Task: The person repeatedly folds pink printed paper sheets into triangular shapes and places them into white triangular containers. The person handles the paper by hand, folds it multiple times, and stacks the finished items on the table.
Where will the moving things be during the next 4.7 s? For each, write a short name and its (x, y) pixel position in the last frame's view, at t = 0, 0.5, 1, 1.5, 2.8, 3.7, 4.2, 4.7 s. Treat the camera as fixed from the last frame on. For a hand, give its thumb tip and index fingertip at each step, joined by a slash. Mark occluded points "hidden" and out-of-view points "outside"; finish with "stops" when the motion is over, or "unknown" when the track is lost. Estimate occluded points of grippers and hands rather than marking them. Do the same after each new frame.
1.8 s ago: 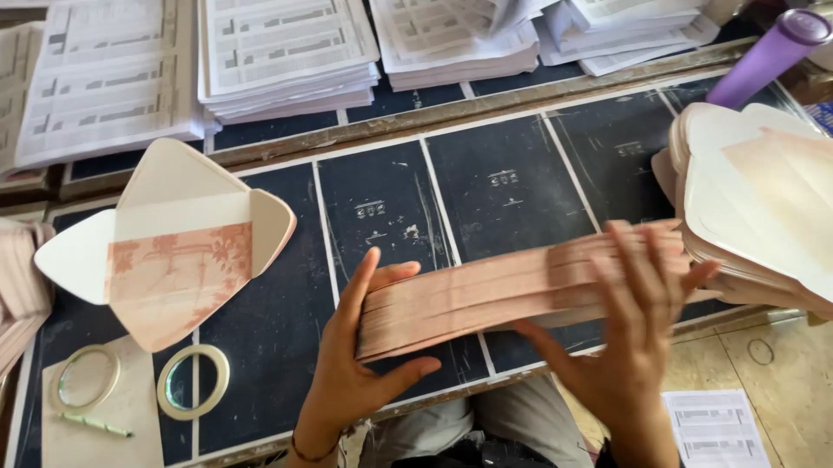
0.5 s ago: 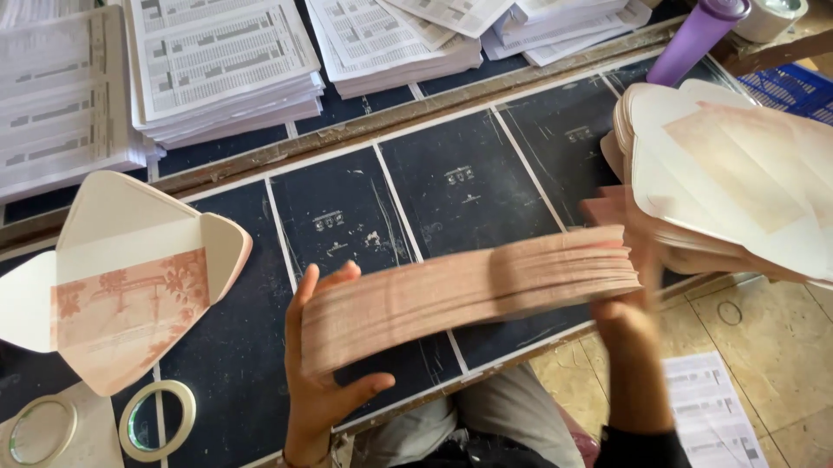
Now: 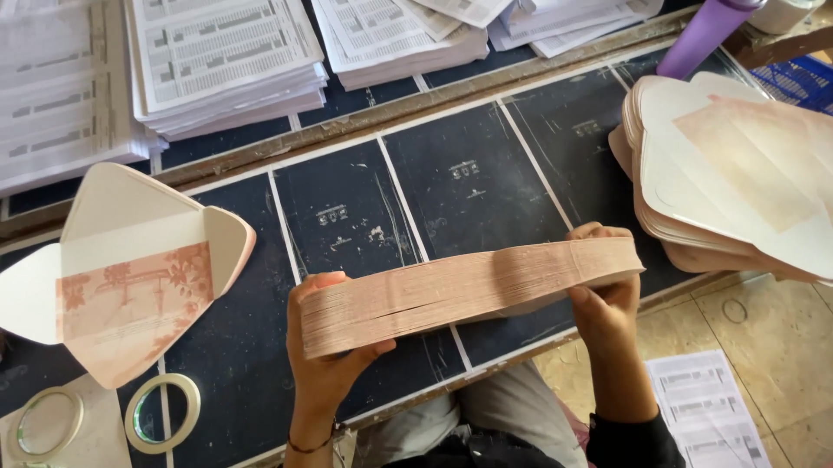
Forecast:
stack of pink printed envelope blanks: (469, 292) (467, 295) (435, 306) (417, 368) (418, 369) (414, 380) (414, 370) (417, 378)
left hand: (390, 338)/(337, 282) (383, 337)/(352, 307) (357, 309)/(335, 294) (442, 351)/(434, 322) (443, 369)/(454, 327) (460, 382)/(448, 337) (443, 374)/(414, 358) (441, 358)/(465, 344)
right hand: (575, 288)/(594, 243) (574, 289)/(587, 241) (557, 282)/(571, 255) (484, 299)/(492, 295) (464, 324)/(453, 291) (491, 305)/(497, 295) (425, 376)/(425, 305) (496, 301)/(508, 270)

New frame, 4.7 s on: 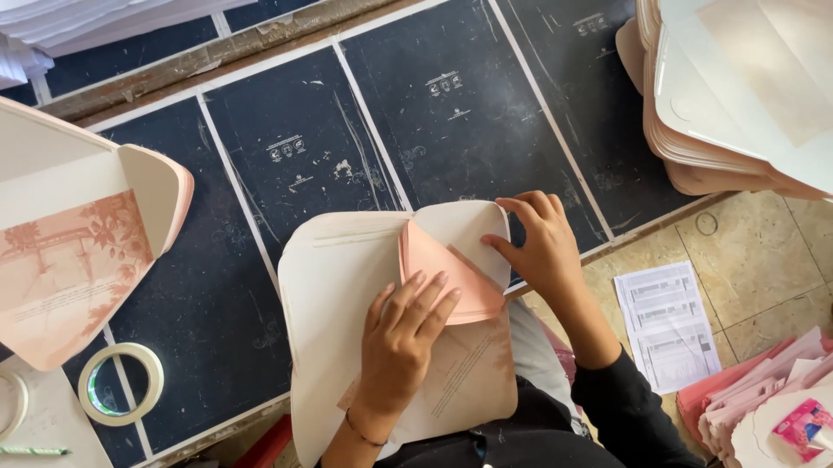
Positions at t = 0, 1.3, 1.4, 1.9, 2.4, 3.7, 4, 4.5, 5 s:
stack of pink printed envelope blanks: (404, 328) (396, 331) (398, 330) (397, 332) (391, 338) (404, 345) (406, 319) stops
left hand: (429, 308)/(456, 292) (422, 302)/(457, 277) (437, 285)/(451, 279) (422, 317)/(440, 297) (420, 344)/(404, 310) (412, 298)/(400, 272) (451, 305)/(450, 256) (453, 307)/(451, 261) (446, 306)/(429, 255)
right hand: (485, 237)/(499, 202) (478, 235)/(480, 203) (481, 235)/(497, 195) (487, 234)/(504, 207) (404, 350)/(403, 268) (514, 31)/outside (484, 216)/(496, 184) (480, 232)/(493, 198) (434, 280)/(441, 254)

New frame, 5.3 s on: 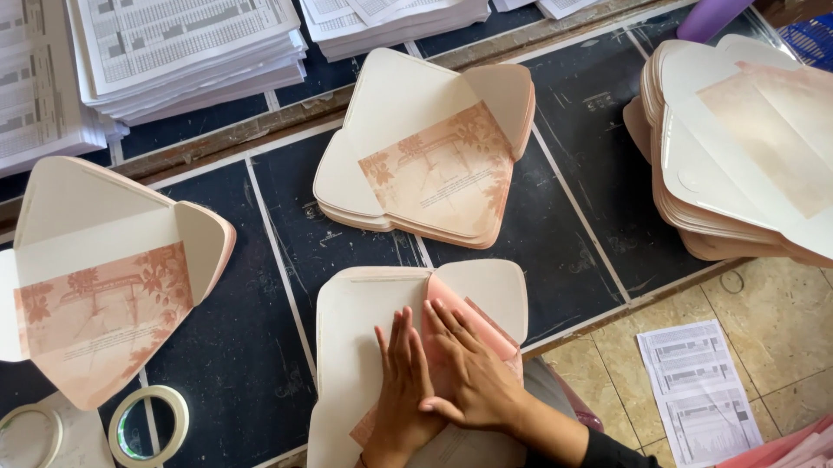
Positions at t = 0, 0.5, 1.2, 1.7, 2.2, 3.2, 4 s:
left hand: (464, 391)/(414, 331) (446, 351)/(472, 326) (458, 376)/(457, 335) (451, 381)/(424, 361) (434, 345)/(462, 323) (422, 374)/(445, 345) (452, 330)/(465, 317)
right hand: (418, 408)/(423, 330) (499, 295)/(509, 261) (502, 296)/(513, 270) (440, 373)/(447, 324) (504, 287)/(513, 254) (510, 297)/(510, 281) (475, 321)/(460, 277)

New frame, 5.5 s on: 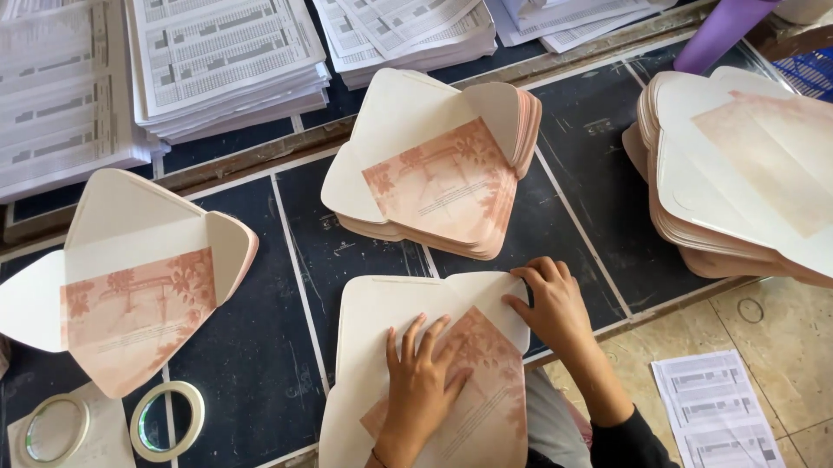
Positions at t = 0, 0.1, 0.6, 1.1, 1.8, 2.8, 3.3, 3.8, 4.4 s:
stack of pink printed envelope blanks: (429, 380) (431, 379) (430, 374) (431, 371) (428, 374) (427, 379) (427, 178) (431, 176) (481, 333)
left hand: (468, 368)/(464, 336) (468, 367)/(467, 331) (469, 366)/(465, 329) (468, 371)/(474, 325) (453, 374)/(476, 342) (483, 332)/(498, 326) (364, 369)/(341, 338) (345, 356)/(317, 331) (378, 400)/(331, 299)
right hand: (507, 298)/(515, 271) (507, 299)/(515, 274) (481, 319)/(485, 317) (476, 326)/(469, 301) (511, 303)/(517, 285) (491, 338)/(482, 315) (500, 170)/(517, 126) (508, 153)/(543, 137) (618, 308)/(622, 245)

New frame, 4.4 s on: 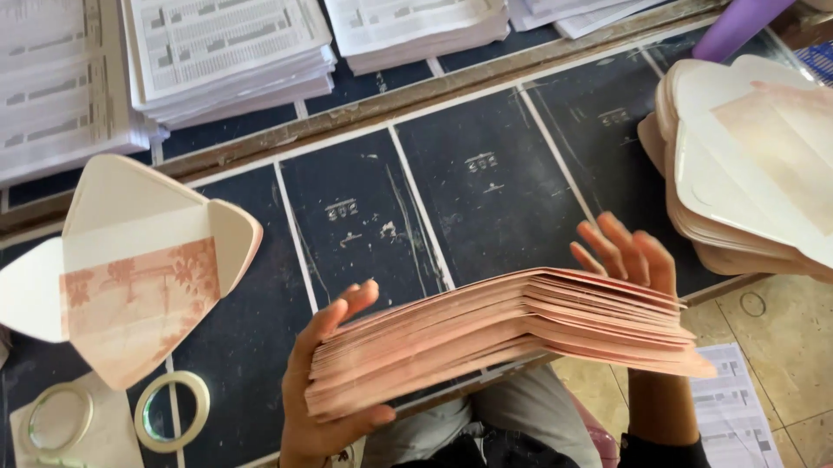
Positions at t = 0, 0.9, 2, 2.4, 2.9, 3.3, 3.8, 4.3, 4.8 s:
stack of pink printed envelope blanks: (495, 335) (479, 347) (466, 332) (466, 342) (469, 340) (466, 343) (466, 336) (460, 348) (460, 346)
left hand: (389, 406)/(339, 300) (366, 424)/(281, 297) (397, 408)/(387, 381) (411, 409)/(408, 430) (496, 358)/(499, 313) (494, 359)/(500, 309) (499, 358)/(481, 297) (457, 356)/(484, 319) (480, 360)/(478, 324)
right hand: (635, 310)/(641, 245) (554, 294)/(544, 255) (459, 233)/(464, 239) (434, 259)/(453, 195) (533, 274)/(545, 245) (537, 271)/(552, 257) (488, 330)/(476, 284) (538, 283)/(556, 257) (525, 289)/(537, 296)

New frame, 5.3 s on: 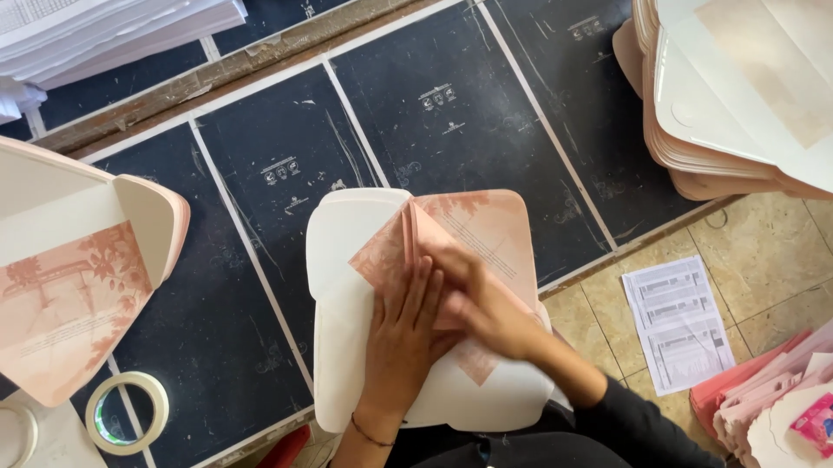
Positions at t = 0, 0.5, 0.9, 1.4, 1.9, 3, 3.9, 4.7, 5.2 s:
stack of pink printed envelope blanks: (424, 309) (428, 314) (420, 323) (416, 321) (421, 322) (415, 331) (422, 328) (413, 329) (405, 340)
left hand: (466, 332)/(436, 272) (422, 317)/(450, 288) (456, 358)/(432, 298) (451, 355)/(426, 302) (444, 320)/(461, 286) (416, 371)/(431, 331) (489, 281)/(488, 270) (436, 323)/(459, 307) (437, 380)/(432, 335)
right hand: (451, 300)/(438, 249) (505, 227)/(521, 198) (511, 229)/(519, 212) (438, 340)/(425, 259) (464, 287)/(433, 242) (453, 275)/(473, 261) (535, 237)/(499, 185) (509, 226)/(514, 200) (443, 355)/(432, 267)

